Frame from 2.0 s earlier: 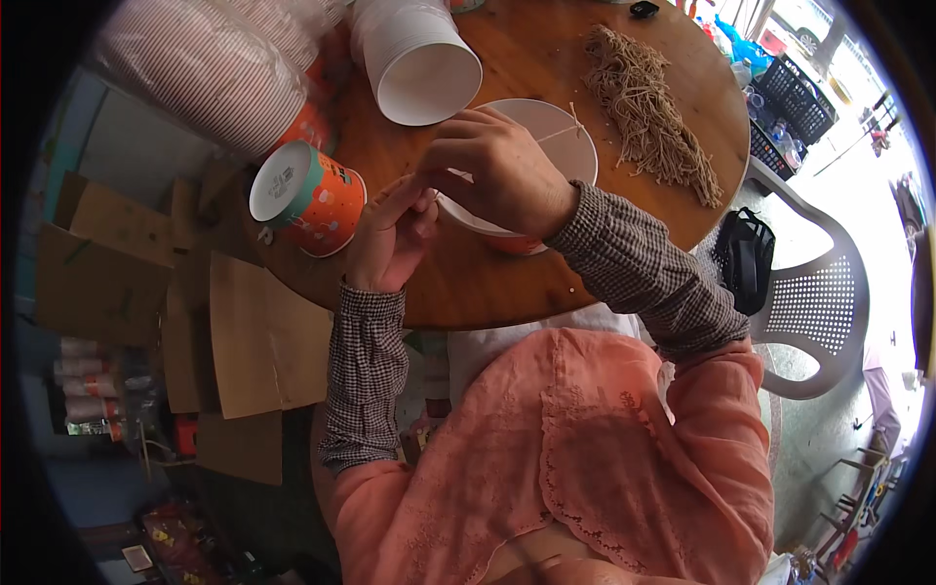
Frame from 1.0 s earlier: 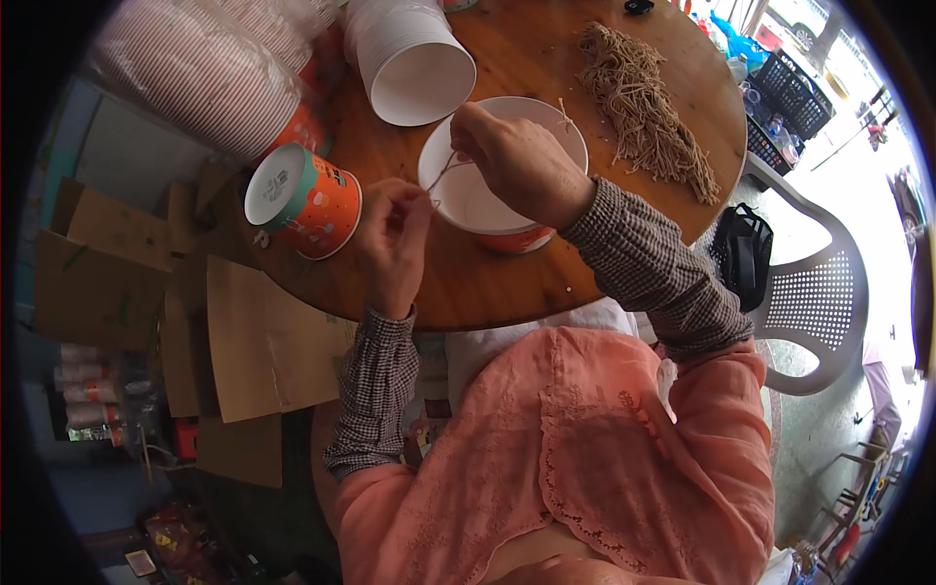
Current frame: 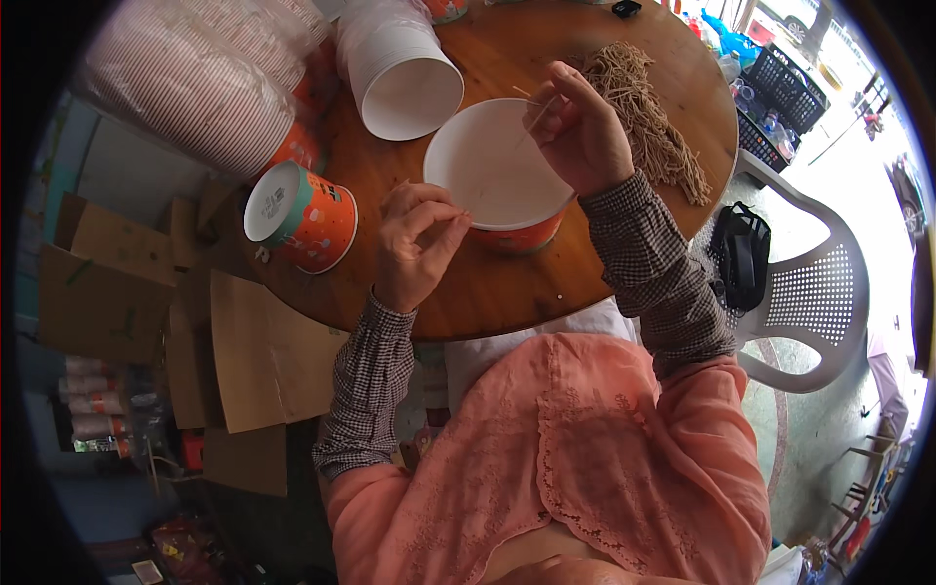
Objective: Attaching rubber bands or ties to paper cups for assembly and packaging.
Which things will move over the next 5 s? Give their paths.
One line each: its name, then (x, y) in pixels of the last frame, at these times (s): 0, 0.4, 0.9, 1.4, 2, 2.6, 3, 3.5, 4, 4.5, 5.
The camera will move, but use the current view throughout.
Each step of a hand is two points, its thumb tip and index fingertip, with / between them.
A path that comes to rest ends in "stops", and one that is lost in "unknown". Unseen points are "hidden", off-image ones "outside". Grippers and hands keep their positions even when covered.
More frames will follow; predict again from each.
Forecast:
orange paper bucket with teal base: (500, 173) (502, 160) (512, 148) (524, 141) (263, 159) (290, 219) (298, 202) stops
orange paper bucket with teal base: (411, 95) (411, 95) (411, 95) (411, 95) (411, 95) (411, 95) (411, 95) (396, 106) (408, 99) (422, 109) (448, 111)
piece of tan twine: (505, 158) (469, 185) (470, 186) (529, 70) hidden hidden hidden hidden hidden hidden hidden
left hand: (461, 215)/(456, 212) (469, 215)/(459, 207) (458, 201)/(453, 193) (503, 187)/(502, 168) (235, 231)/(246, 225) (288, 270)/(296, 268) (363, 254)/(368, 256) (358, 145)/(348, 150) (372, 142)/(363, 148) (390, 144)/(372, 136) (409, 144)/(390, 109)
right hand: (557, 72)/(552, 72) (576, 143)/(583, 145) (579, 186)/(572, 154) (546, 278)/(532, 247) (560, 269)/(553, 255) (563, 264)/(555, 254) (542, 184)/(538, 184) (443, 102)/(452, 97) (456, 92)/(466, 91) (479, 125)/(480, 113) (594, 118)/(605, 113)

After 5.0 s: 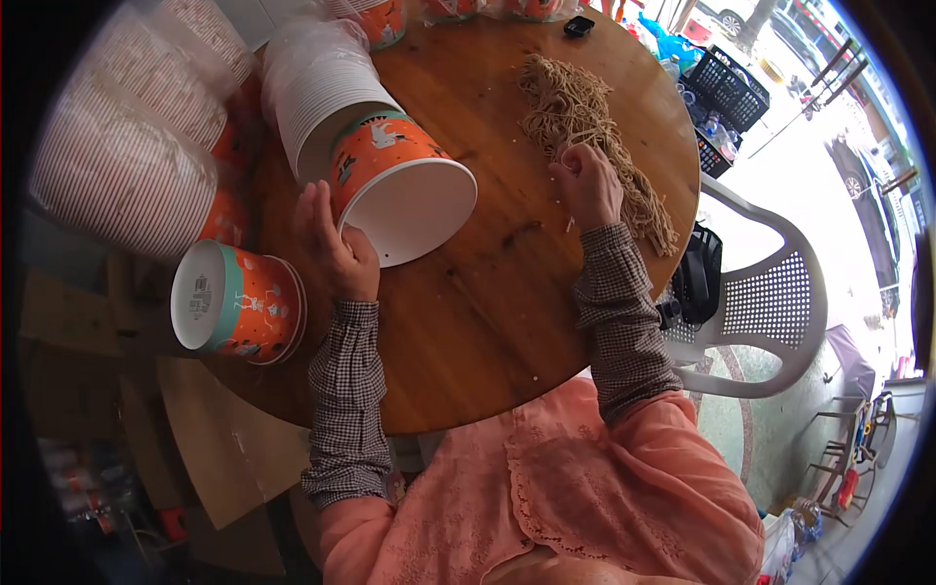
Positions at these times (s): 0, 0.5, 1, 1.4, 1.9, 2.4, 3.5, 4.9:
piece of tan twine: hidden (535, 158) (502, 199) (498, 248) (487, 198) (491, 197) (467, 171) (520, 186)
left hand: (350, 219)/(326, 181) (441, 231)/(445, 211) (460, 260)/(470, 268) (459, 255)/(459, 261) (422, 227)/(441, 249) (454, 242)/(456, 258) (455, 242)/(431, 210) (454, 247)/(434, 218)
right hand: (554, 165)/(566, 158) (481, 205)/(483, 203) (481, 214)/(480, 213) (494, 220)/(498, 207) (471, 243)/(473, 242) (470, 253)/(467, 252) (487, 184)/(482, 181) (458, 231)/(462, 225)

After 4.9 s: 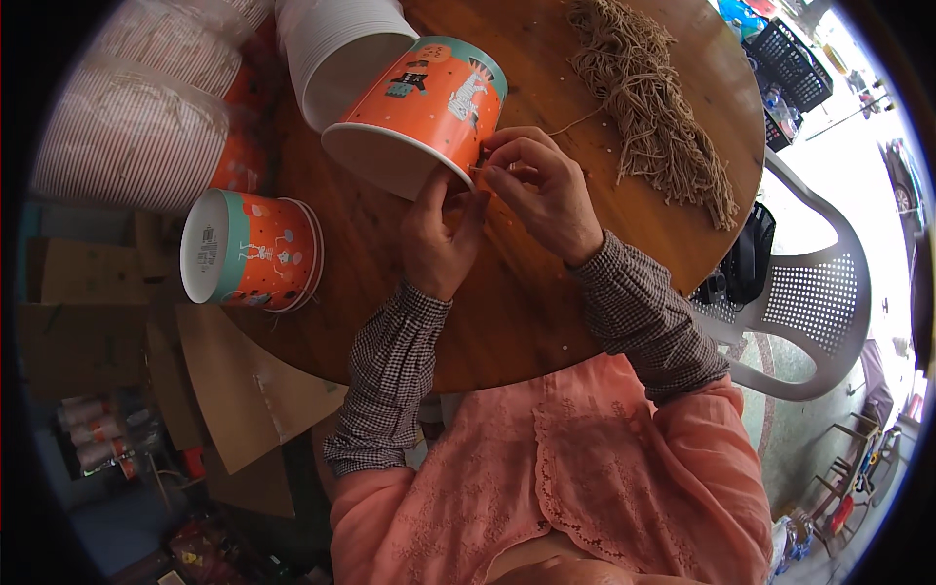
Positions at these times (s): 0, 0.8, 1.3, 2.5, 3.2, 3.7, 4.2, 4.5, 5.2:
orange paper bucket with teal base: (421, 117) (415, 123) (391, 130) (404, 119) (408, 117) (407, 118) (411, 118) (411, 118) (423, 120)
left hand: (486, 191)/(465, 157) (471, 185)/(471, 173) (469, 182)/(465, 171) (471, 185)/(458, 169) (473, 185)/(471, 172) (477, 183)/(480, 174) (471, 183)/(474, 175) (473, 183)/(476, 176) (500, 187)/(496, 177)
right hand: (490, 173)/(496, 167) (489, 182)/(492, 170) (486, 188)/(476, 154) (490, 178)/(481, 164) (511, 158)/(499, 154) (497, 179)/(482, 168) (501, 165)/(493, 163) (505, 163)/(498, 165) (500, 155)/(510, 175)

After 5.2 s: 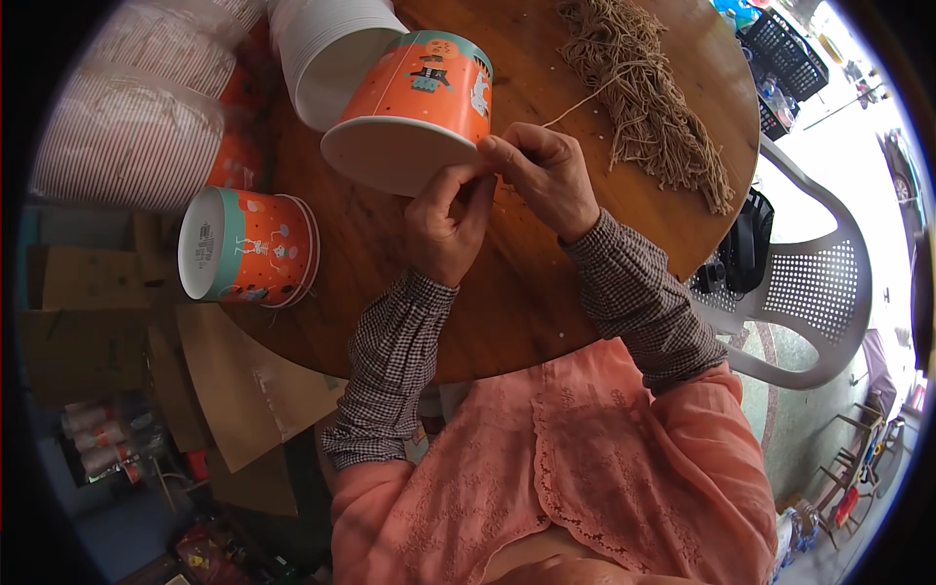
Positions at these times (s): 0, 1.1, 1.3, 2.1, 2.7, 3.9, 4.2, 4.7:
orange paper bucket with teal base: (412, 113) (435, 99) (430, 102) (423, 105) (439, 100) (433, 99) (435, 100) (454, 97)
piece of tan twine: (566, 113) (598, 98) (592, 110) (515, 173) (540, 201) (542, 207) (539, 206) (534, 203)
left hand: (490, 176)/(486, 166) (480, 157)/(495, 155) (484, 155)/(494, 153) (459, 138)/(481, 138) (491, 145)/(502, 137) (488, 146)/(489, 136) (486, 151)/(486, 142) (480, 157)/(502, 160)
right hand: (489, 143)/(500, 164) (528, 143)/(518, 130) (514, 159)/(506, 140) (531, 141)/(529, 126) (516, 141)/(509, 126) (511, 153)/(517, 144) (514, 150)/(514, 142) (510, 150)/(508, 148)

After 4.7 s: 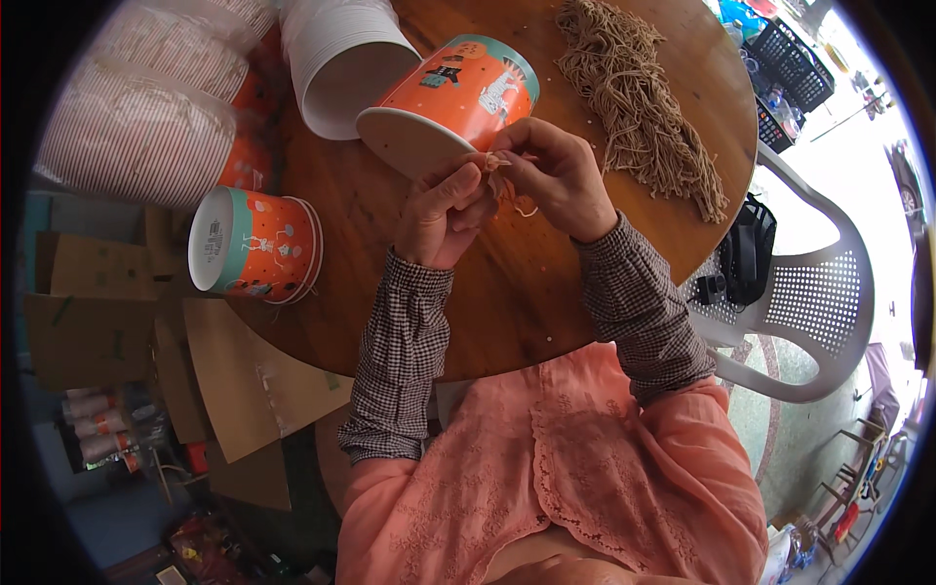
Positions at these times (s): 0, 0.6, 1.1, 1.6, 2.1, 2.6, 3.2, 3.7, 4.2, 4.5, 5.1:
orange paper bucket with teal base: (446, 108) (452, 96) (455, 100) (456, 97) (457, 97) (473, 109) (585, 147) (565, 164) (429, 220) (483, 185) (483, 185)
piece of tan twine: (521, 209) (514, 212) (519, 203) (514, 181) (497, 175) (559, 188) (533, 308) (531, 320) (549, 239) (550, 213) (563, 225)
left hand: (469, 165)/(490, 168) (479, 156)/(489, 152) (450, 156)/(450, 143) (442, 156)/(430, 135) (467, 172)/(478, 169) (481, 192)/(495, 188) (507, 218)/(524, 227) (481, 221)/(474, 212) (352, 172)/(350, 142) (448, 254)/(452, 230) (552, 333)/(543, 325)
right hand: (498, 158)/(497, 156) (498, 157)/(496, 151) (516, 137)/(509, 141) (519, 128)/(505, 140) (505, 154)/(501, 147) (493, 225)/(489, 184) (537, 380)/(520, 367) (568, 371)/(552, 361) (727, 250)/(704, 232) (661, 250)/(635, 234) (624, 291)/(618, 255)

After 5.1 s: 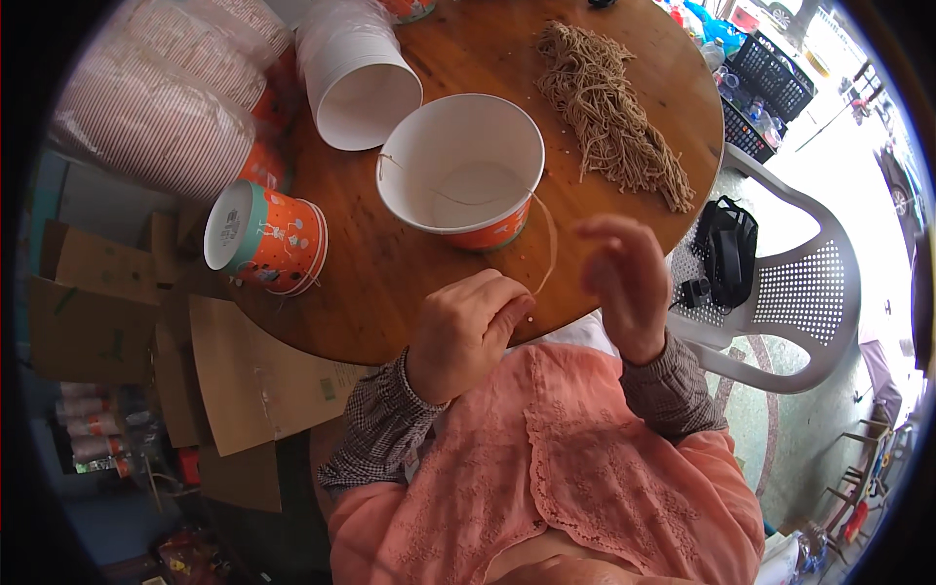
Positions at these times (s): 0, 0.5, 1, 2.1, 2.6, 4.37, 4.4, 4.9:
orange paper bucket with teal base: (462, 170) (462, 170) (462, 170) (462, 170) (462, 170) (415, 210) (416, 210) (421, 195)
piece of tan twine: (532, 200) (517, 206) (516, 203) (524, 135) (526, 137) (444, 134) (448, 134) (478, 143)
left hand: (527, 293)/(519, 288) (492, 271)/(496, 291) (524, 282)/(512, 286) (693, 395)/(695, 334) (666, 417)/(663, 311) (466, 264)/(452, 220) (471, 264)/(457, 217) (465, 256)/(459, 247)
right hand: (588, 254)/(581, 223) (545, 291)/(543, 290) (546, 295)/(547, 289) (667, 163)/(657, 158) (672, 153)/(662, 146) (486, 237)/(489, 227) (488, 239)/(492, 228) (497, 259)/(498, 246)

